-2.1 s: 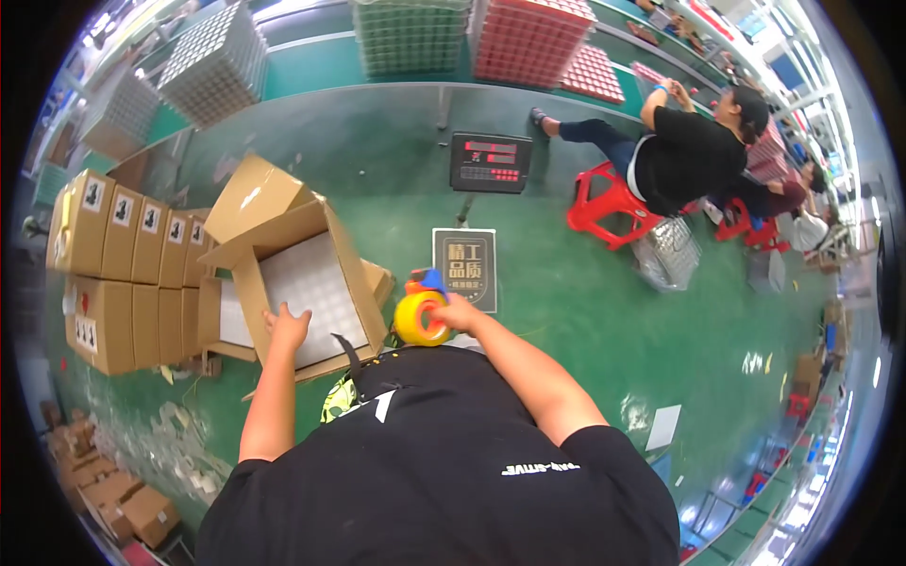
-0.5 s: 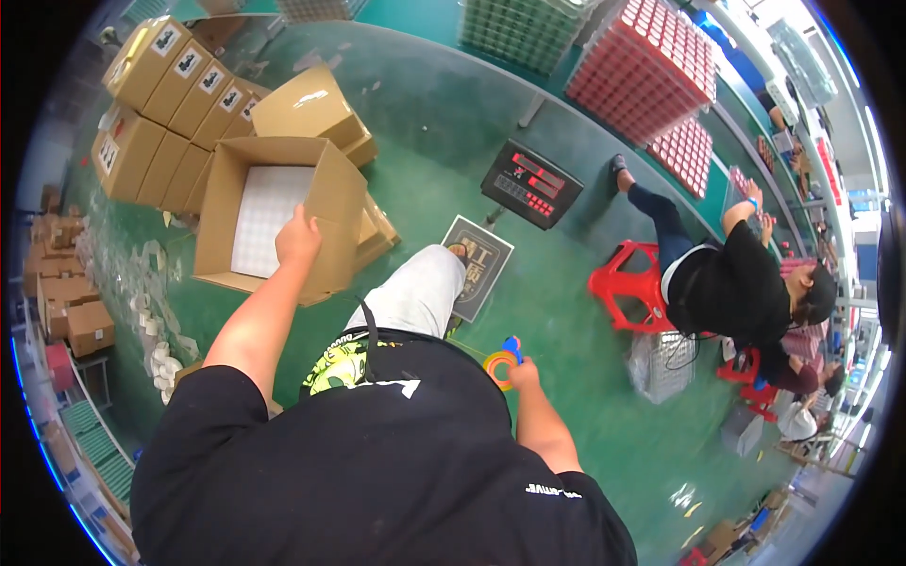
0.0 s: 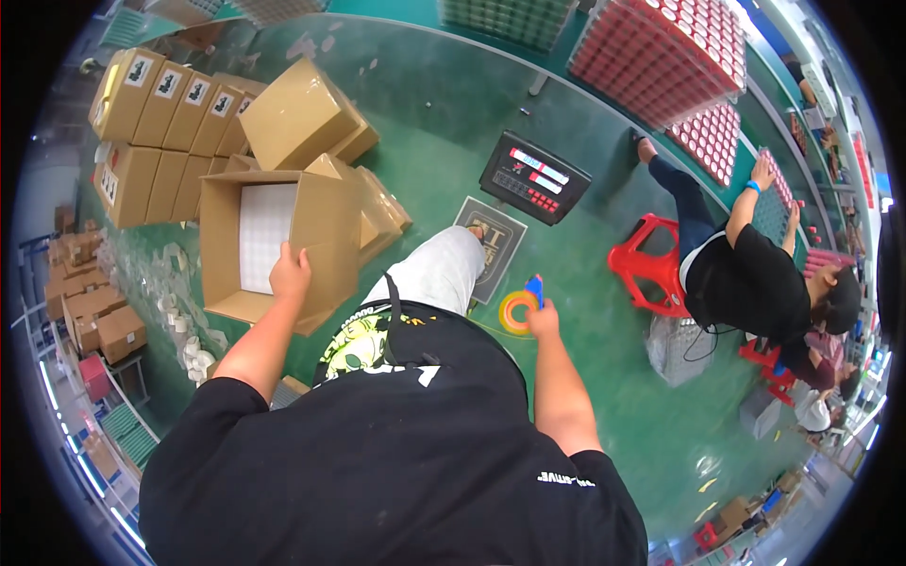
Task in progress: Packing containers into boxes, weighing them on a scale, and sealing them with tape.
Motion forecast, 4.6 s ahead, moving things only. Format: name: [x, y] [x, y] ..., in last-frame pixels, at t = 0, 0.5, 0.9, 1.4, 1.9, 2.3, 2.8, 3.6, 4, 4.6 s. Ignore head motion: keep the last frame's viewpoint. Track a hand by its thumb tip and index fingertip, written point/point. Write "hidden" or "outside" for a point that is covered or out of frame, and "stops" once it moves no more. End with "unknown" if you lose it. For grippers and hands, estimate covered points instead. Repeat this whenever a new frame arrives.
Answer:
tape dispenser with yellow tape: [521, 307] [576, 313] [588, 315] [585, 295] [584, 289] stops
left hand: [303, 251]/[291, 245] [309, 261]/[298, 258] stops
right hand: [530, 312]/[540, 304] [580, 316]/[590, 308] [588, 330]/[598, 322] [591, 306]/[602, 299] [594, 301]/[603, 292] stops

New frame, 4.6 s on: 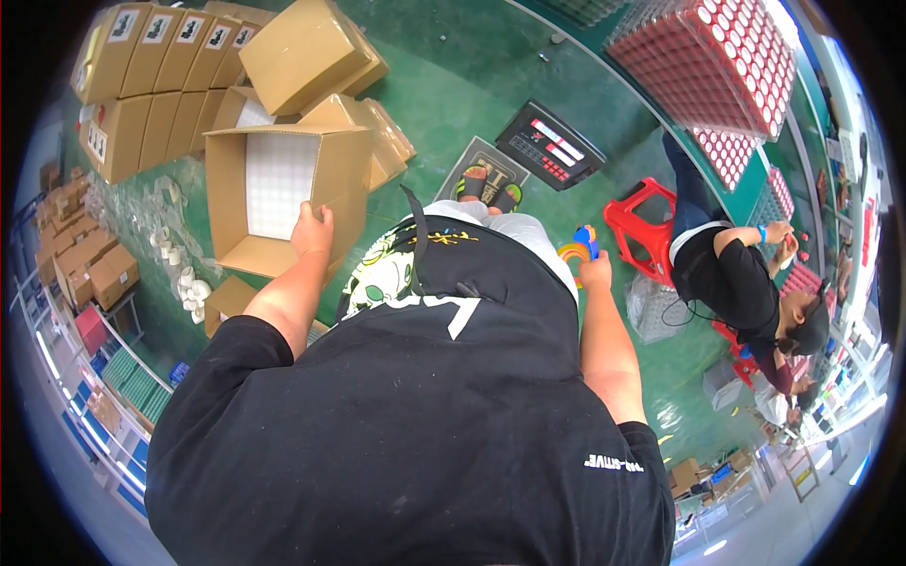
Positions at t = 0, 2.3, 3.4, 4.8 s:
tape dispenser with yellow tape: [579, 250] [578, 251] [576, 250] [538, 293]
right hand: [586, 263]/[595, 257] [585, 264]/[595, 256] [583, 264]/[593, 255] [546, 300]/[557, 293]

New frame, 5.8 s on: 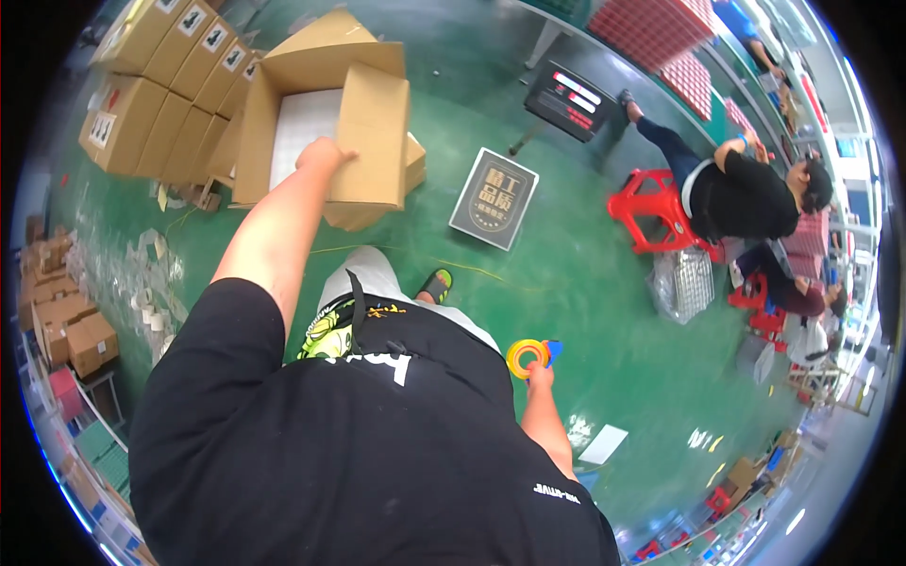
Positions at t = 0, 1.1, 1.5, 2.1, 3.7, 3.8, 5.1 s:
cardboard box of containers: [323, 134] [331, 126] [341, 143] [334, 142] [348, 180] [352, 182] [509, 197]
tape dispenser with yellow tape: [534, 357] [393, 165] [383, 121] [365, 151] [448, 229] [455, 231] [570, 232]
left hand: [357, 155]/[335, 151] [292, 157]/[259, 148] [369, 177]/[330, 155] [281, 206]/[286, 201] [286, 126]/[286, 145] [290, 129]/[291, 149] [474, 160]/[462, 171]
right hand: [530, 365]/[534, 359] [397, 168]/[388, 159] [394, 121]/[384, 94] [374, 148]/[366, 133] [444, 225]/[432, 219] [451, 231]/[438, 224] [556, 231]/[541, 230]

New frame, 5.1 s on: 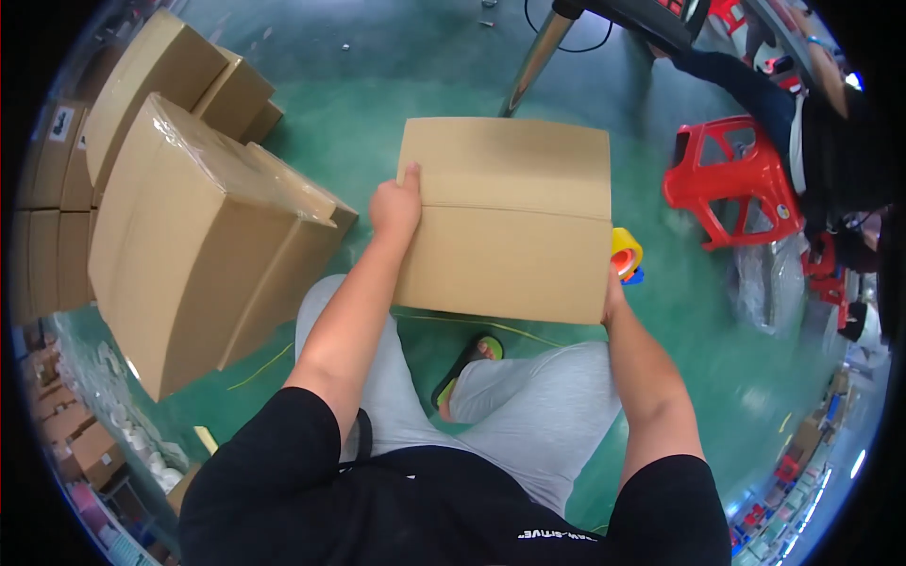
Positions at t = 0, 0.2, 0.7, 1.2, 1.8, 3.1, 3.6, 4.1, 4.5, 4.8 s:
tape dispenser with yellow tape: [626, 256] [624, 259] [610, 210] [587, 196] [575, 207] [638, 218] [630, 242] [633, 242] [628, 241] [626, 238]
left hand: [415, 166]/[402, 195] [435, 164]/[416, 191] [428, 163]/[409, 185] [417, 159]/[394, 175] [449, 179]/[430, 149] [431, 166]/[415, 126] [245, 117]/[231, 122] stops
right hand: [603, 260]/[576, 262] [614, 261]/[587, 263] [600, 215]/[592, 225] [586, 204]/[580, 213] [570, 214]/[587, 210] [633, 218]/[631, 218] [630, 251]/[627, 255] stops

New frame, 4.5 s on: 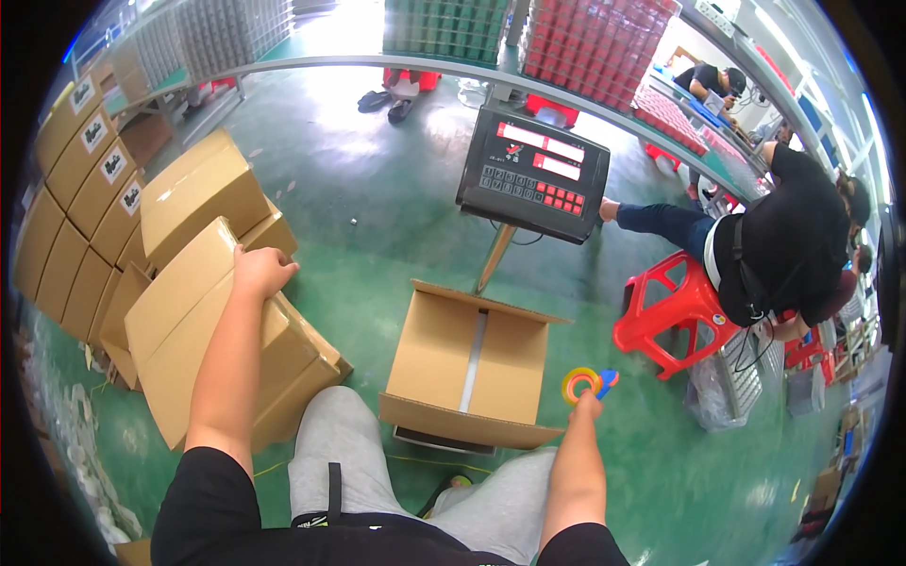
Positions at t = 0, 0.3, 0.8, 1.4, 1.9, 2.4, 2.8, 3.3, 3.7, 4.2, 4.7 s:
tape dispenser with yellow tape: [587, 386] [585, 384] [582, 379] [591, 476] [584, 540] [579, 528] [571, 531] [471, 443] [236, 336] [166, 340] [166, 340]
left hand: [295, 266]/[282, 270] [293, 268]/[282, 270] [293, 269]/[282, 272] [275, 268]/[273, 273] [309, 474]/[301, 474] [257, 527]/[253, 526] [251, 460]/[250, 461] [328, 427]/[343, 383] [223, 350]/[225, 353] [145, 361]/[119, 361] [460, 401]/[461, 395]
right hand: [584, 392]/[590, 397] [584, 390]/[586, 394] [582, 387]/[585, 389] [583, 477]/[578, 479] [581, 545]/[580, 548] [587, 537]/[597, 523] [581, 541]/[593, 523] [483, 465]/[485, 455] [472, 415]/[480, 420] [476, 407]/[470, 401] [507, 421]/[497, 419]

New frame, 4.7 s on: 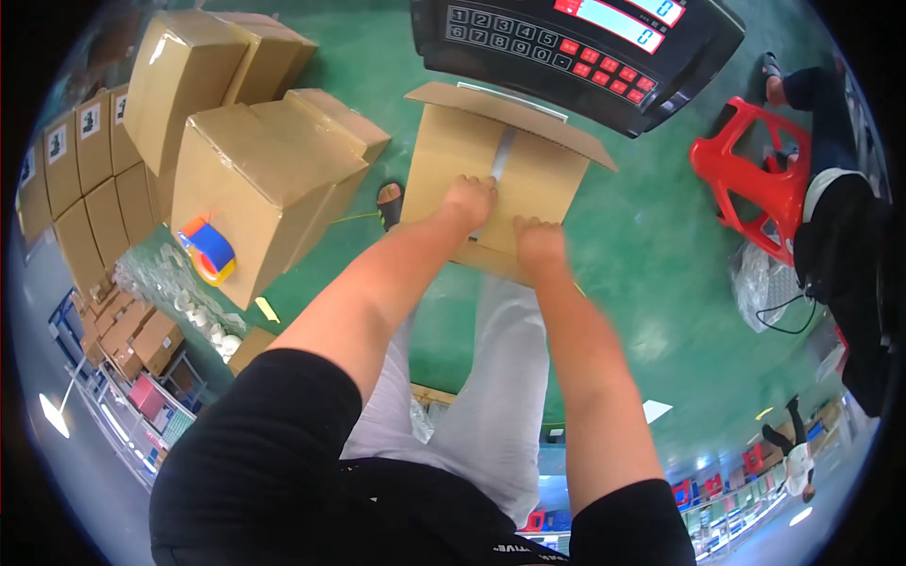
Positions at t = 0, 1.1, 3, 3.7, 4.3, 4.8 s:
white foam sheet: [501, 156] [501, 156] [501, 156] [501, 156] [492, 170] [443, 178]
left hand: [485, 208]/[490, 198] [372, 293]/[373, 276] [308, 288]/[310, 277] [368, 331]/[350, 312] [380, 345]/[344, 320] unknown
right hand: [529, 235]/[523, 226] [561, 331]/[567, 319] [564, 354]/[560, 352] [512, 277]/[522, 259] [536, 207]/[573, 218] [440, 237]/[450, 235]

